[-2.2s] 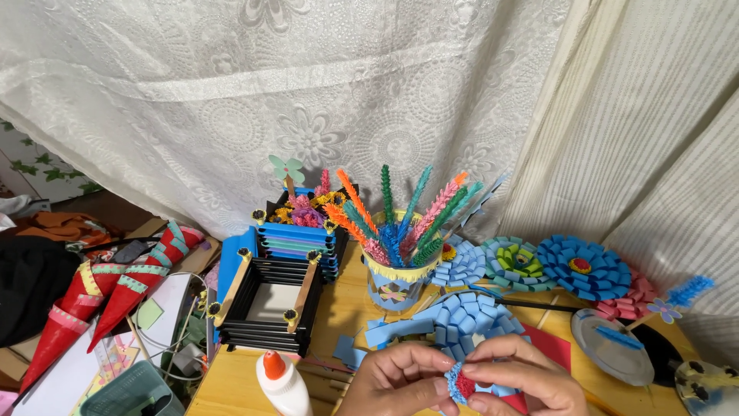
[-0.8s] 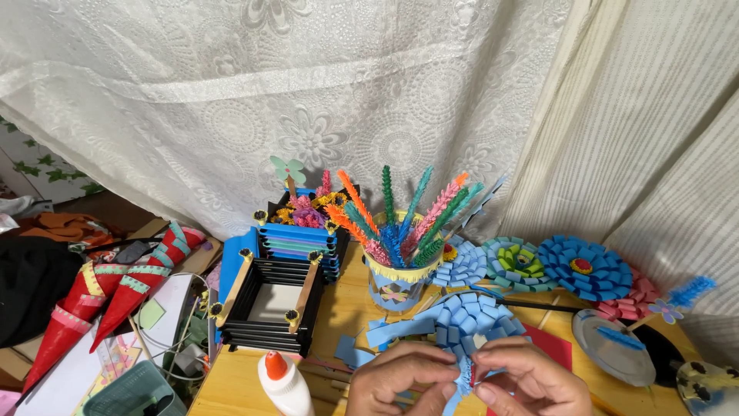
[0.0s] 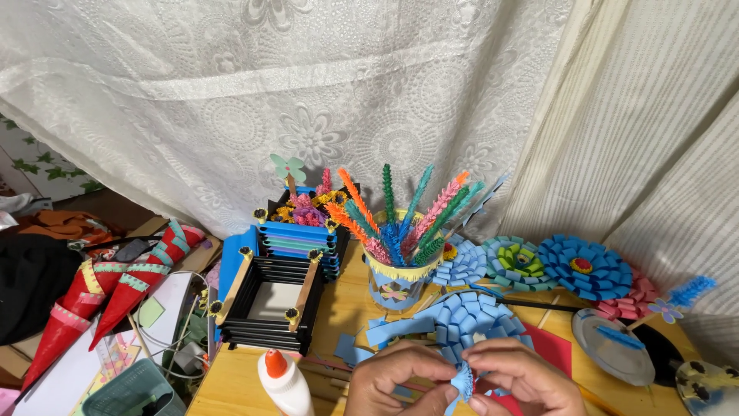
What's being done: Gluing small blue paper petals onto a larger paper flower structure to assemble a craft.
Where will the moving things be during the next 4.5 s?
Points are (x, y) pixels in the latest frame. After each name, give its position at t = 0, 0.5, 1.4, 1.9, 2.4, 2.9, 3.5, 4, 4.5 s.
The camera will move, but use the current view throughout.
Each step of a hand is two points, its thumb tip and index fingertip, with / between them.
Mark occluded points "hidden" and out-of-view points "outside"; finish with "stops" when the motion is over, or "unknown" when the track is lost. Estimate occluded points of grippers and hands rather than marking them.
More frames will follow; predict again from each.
small blue fringed paper roll with red center: (464, 380) (473, 393) (475, 388) (467, 383) (471, 392) (469, 396) (463, 381) stops
left hand: (458, 384)/(458, 372) (469, 393)/(468, 383) (468, 394)/(474, 392) (468, 390)/(463, 365) (468, 390)/(467, 381) (464, 391)/(465, 385) (452, 386)/(460, 366) stops
right hand: (470, 404)/(468, 363) (468, 407)/(458, 370) (469, 404)/(464, 368) (466, 408)/(469, 367) (470, 412)/(462, 372) (469, 412)/(460, 376) (471, 409)/(467, 364) (467, 411)/(460, 366) (464, 406)/(454, 358)

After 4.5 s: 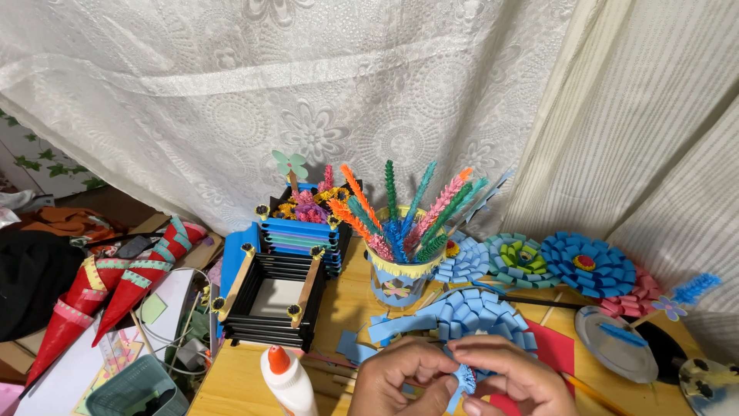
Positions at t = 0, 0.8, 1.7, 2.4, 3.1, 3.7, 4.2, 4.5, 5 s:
small blue fringed paper roll with red center: (465, 379) (464, 382) (461, 370) (460, 375) (489, 368) (493, 371) (489, 371) stops
white glue bottle with orange cap: (289, 384) (289, 384) (289, 384) (350, 389) (439, 283) (422, 278) stops
left hand: (456, 377)/(460, 369) (455, 367)/(456, 375) (234, 402)/(210, 339) (361, 394)/(335, 340) (480, 295)/(481, 294) (459, 294)/(459, 293) (461, 302)/(461, 298) (460, 303)/(463, 298) (463, 310)/(467, 301)
right hand: (466, 404)/(456, 356) (468, 398)/(456, 363) (470, 382)/(454, 353) (465, 388)/(453, 353) (503, 372)/(484, 339) (503, 382)/(479, 351) (499, 387)/(478, 355) stops

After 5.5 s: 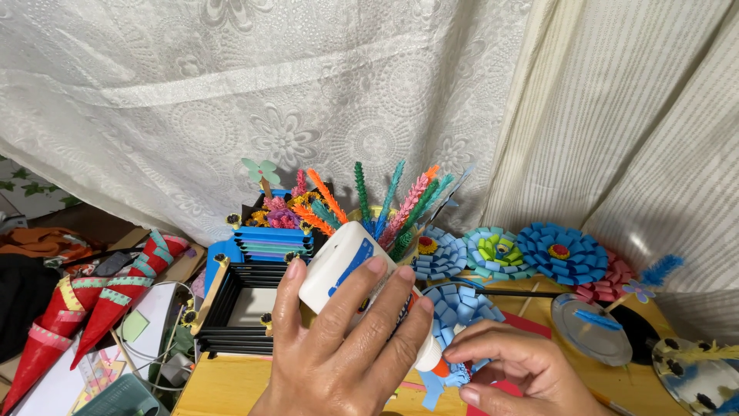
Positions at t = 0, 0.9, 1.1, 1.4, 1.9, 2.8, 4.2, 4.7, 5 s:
small blue fringed paper roll with red center: (456, 373) (456, 370) (449, 377) (441, 387) (442, 375) (449, 373) (447, 403) stops
white glue bottle with orange cap: (367, 295) (327, 336) (295, 365) (283, 398) (278, 403) stops
left hand: (416, 322)/(425, 308) (344, 343)/(347, 298) (313, 381)/(312, 329) (310, 409)/(299, 356) outside/(252, 348) (411, 388)/(433, 351) (438, 405)/(434, 387) (437, 395)/(435, 386) (425, 385)/(425, 381)
right hand: (465, 391)/(447, 357) (467, 381)/(452, 348) (459, 392)/(441, 356) (452, 404)/(433, 367) (450, 395)/(435, 351) (457, 397)/(446, 347) outside/(438, 378) stops

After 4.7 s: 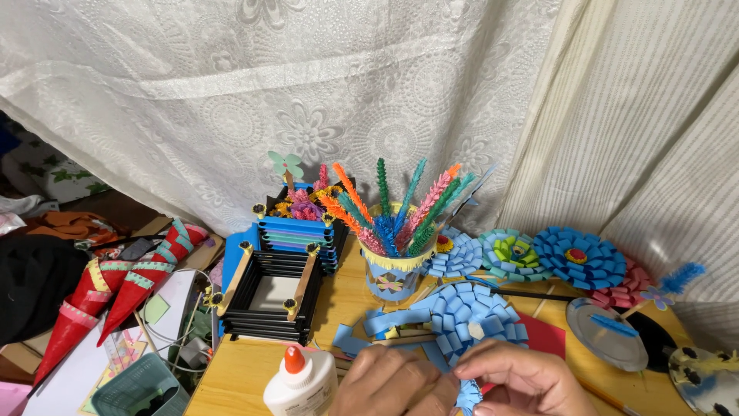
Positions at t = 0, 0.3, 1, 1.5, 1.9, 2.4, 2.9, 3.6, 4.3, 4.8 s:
small blue fringed paper roll with red center: (469, 395) (468, 394) (466, 391) (465, 386) (459, 385) stops
left hand: (461, 385)/(458, 377) (447, 377)/(447, 373) (451, 378)/(457, 377) (458, 394)/(450, 380) stops
right hand: (476, 413)/(460, 371) (473, 411)/(458, 371) (471, 409)/(461, 371) (471, 413)/(462, 370) (463, 408)/(460, 372) (474, 411)/(454, 381) (456, 404)/(445, 381) (461, 399)/(451, 379) (459, 395)/(449, 370) (458, 395)/(446, 367)

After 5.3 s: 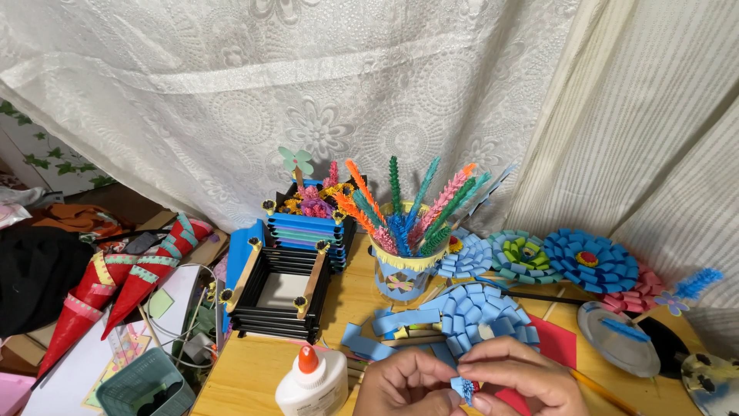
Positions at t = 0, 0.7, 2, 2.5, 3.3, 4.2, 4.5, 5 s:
right hand: (468, 397)/(459, 371) (474, 397)/(467, 372) (479, 384)/(473, 371) (469, 401)/(461, 364) (470, 400)/(466, 375) (479, 385)/(477, 377) (473, 401)/(462, 374) (469, 404)/(474, 379)

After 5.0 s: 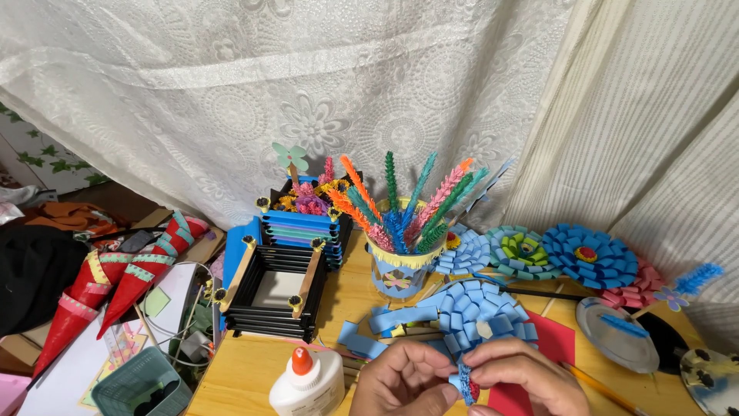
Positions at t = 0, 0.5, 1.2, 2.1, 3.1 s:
right hand: (466, 403)/(471, 377) (466, 400)/(460, 392) (471, 410)/(453, 387) (472, 389)/(464, 368) (474, 376)/(457, 349)

